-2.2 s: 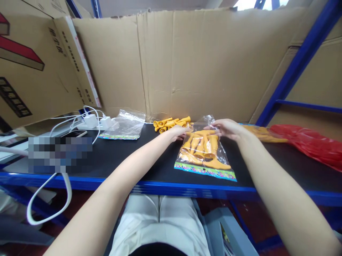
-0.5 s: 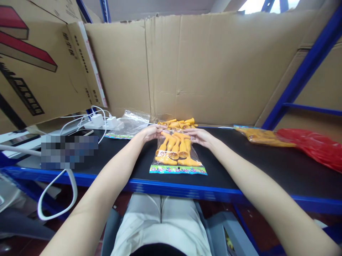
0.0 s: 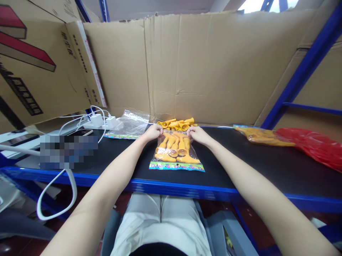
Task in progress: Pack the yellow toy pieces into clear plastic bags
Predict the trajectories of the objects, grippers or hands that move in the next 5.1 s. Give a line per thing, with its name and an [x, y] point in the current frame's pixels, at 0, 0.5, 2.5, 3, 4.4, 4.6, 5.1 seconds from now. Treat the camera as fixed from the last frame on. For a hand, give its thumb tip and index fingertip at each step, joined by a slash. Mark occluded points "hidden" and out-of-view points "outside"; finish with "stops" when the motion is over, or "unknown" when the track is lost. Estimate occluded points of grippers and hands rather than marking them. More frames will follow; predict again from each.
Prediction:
clear bag full of yellow toys: [176, 149] [175, 148] hidden [269, 133] stops
left hand: [158, 135]/[161, 135] [161, 130]/[164, 132] [165, 126]/[170, 126] [165, 127]/[171, 126] [152, 135]/[148, 130] [146, 135]/[146, 130] [143, 133]/[144, 130]
right hand: [190, 135]/[188, 136] [182, 134]/[190, 136] unknown

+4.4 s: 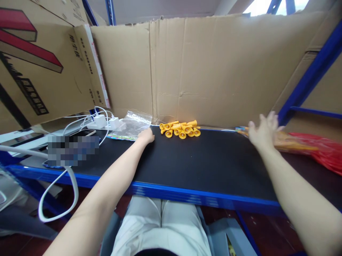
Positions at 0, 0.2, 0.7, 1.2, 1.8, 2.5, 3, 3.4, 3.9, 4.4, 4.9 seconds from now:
clear plastic bag with colorful header: hidden hidden [132, 124] [149, 120] [177, 113] [170, 129] [169, 127] [164, 126] [163, 127] [160, 128] [158, 128]
yellow toy horn piece: hidden hidden hidden hidden hidden hidden hidden [185, 134] [202, 115] [188, 134] [188, 139]
left hand: [155, 136]/[150, 132] [148, 136]/[149, 132] [146, 135]/[146, 132] unknown
right hand: [251, 122]/[260, 115] [216, 134]/[215, 128] [211, 140]/[209, 137] [211, 140]/[209, 137] [211, 140]/[209, 137] [208, 135]/[206, 128] [188, 131]/[184, 127] [189, 136]/[186, 130] [202, 121]/[204, 114] [198, 138]/[192, 131] [197, 143]/[195, 139]

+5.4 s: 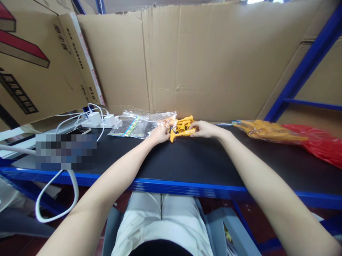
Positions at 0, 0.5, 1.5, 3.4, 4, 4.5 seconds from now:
clear plastic bag with colorful header: [151, 124] [153, 127] [163, 132] [154, 114] [147, 114] [149, 113]
yellow toy horn piece: [183, 133] [180, 130] [172, 128] [144, 121] [139, 122] [140, 121]
pile of yellow toy pieces: [181, 124] [181, 124] [181, 124] [181, 124] [174, 123] [182, 123]
left hand: [169, 134]/[167, 137] [176, 130]/[173, 133] unknown
right hand: [192, 136]/[190, 132] [182, 135]/[179, 130] [180, 133]/[177, 130] [198, 123]/[193, 121] [169, 117]/[169, 109] [157, 127]/[159, 125]

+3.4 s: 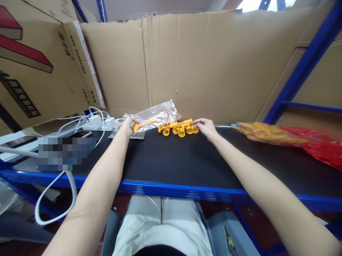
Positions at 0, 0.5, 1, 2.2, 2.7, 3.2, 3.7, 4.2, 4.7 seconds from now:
clear plastic bag with colorful header: [154, 117] [147, 116] [149, 115] [157, 134] [156, 133] [152, 133] [149, 133] [155, 133] [160, 134]
yellow toy horn piece: [144, 124] [139, 124] [140, 124] [147, 135] [146, 136] [136, 138] [141, 137] [142, 138] [149, 138]
yellow toy horn piece: hidden hidden hidden hidden [190, 126] [189, 119] [186, 124] [181, 128] [169, 131]
pile of yellow toy pieces: [178, 128] [173, 127] [182, 126] [209, 130] stops
left hand: [138, 123]/[138, 117] [132, 124]/[130, 121] [132, 123]/[130, 121] [142, 130]/[143, 126] [141, 131]/[142, 126] [165, 131]/[166, 127] [165, 134]/[173, 134] [174, 133]/[180, 132] [146, 124]/[144, 123]
right hand: [197, 125]/[193, 123] [168, 119]/[169, 111] [156, 130]/[158, 127] [186, 130]/[192, 126] [193, 124]/[194, 123] [196, 118]/[196, 117] [193, 125]/[192, 120] [181, 132]/[180, 126] [177, 134]/[177, 128]

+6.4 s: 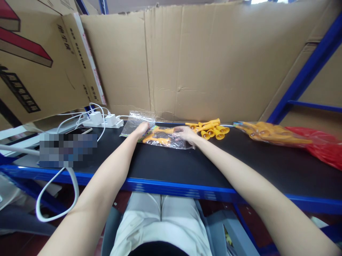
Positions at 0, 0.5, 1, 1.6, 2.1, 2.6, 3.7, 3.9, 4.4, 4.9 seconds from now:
yellow toy horn piece: [164, 131] [164, 130] [164, 130] [162, 130] [155, 130] [155, 130] [155, 130] [155, 130] [156, 131] [158, 132]
yellow toy horn piece: hidden hidden hidden hidden [189, 125] [189, 117] [180, 132] [179, 129] [173, 131] [168, 129]
right hand: [172, 135]/[171, 131] [175, 136]/[173, 131] [171, 141]/[169, 140] [175, 137]/[172, 137] [191, 131]/[189, 127] [192, 121]/[189, 113] [187, 136]/[188, 136] [186, 134]/[187, 133] [183, 134]/[184, 134] [180, 134]/[179, 131]

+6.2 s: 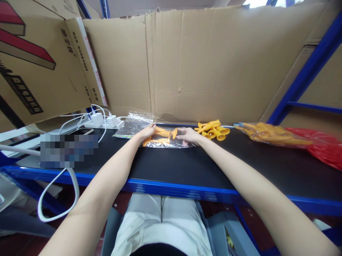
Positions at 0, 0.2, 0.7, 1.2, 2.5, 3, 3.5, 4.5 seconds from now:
left hand: [156, 126]/[157, 126] [154, 123]/[157, 125] [155, 123]/[157, 124] [156, 125]/[157, 126] [155, 137]/[151, 137] stops
right hand: [177, 138]/[177, 129] [178, 134]/[179, 135] [172, 138]/[181, 140] [170, 145]/[171, 145] [173, 138]/[173, 135] [172, 136]/[177, 135] [174, 140]/[173, 140] [169, 141]/[168, 141]

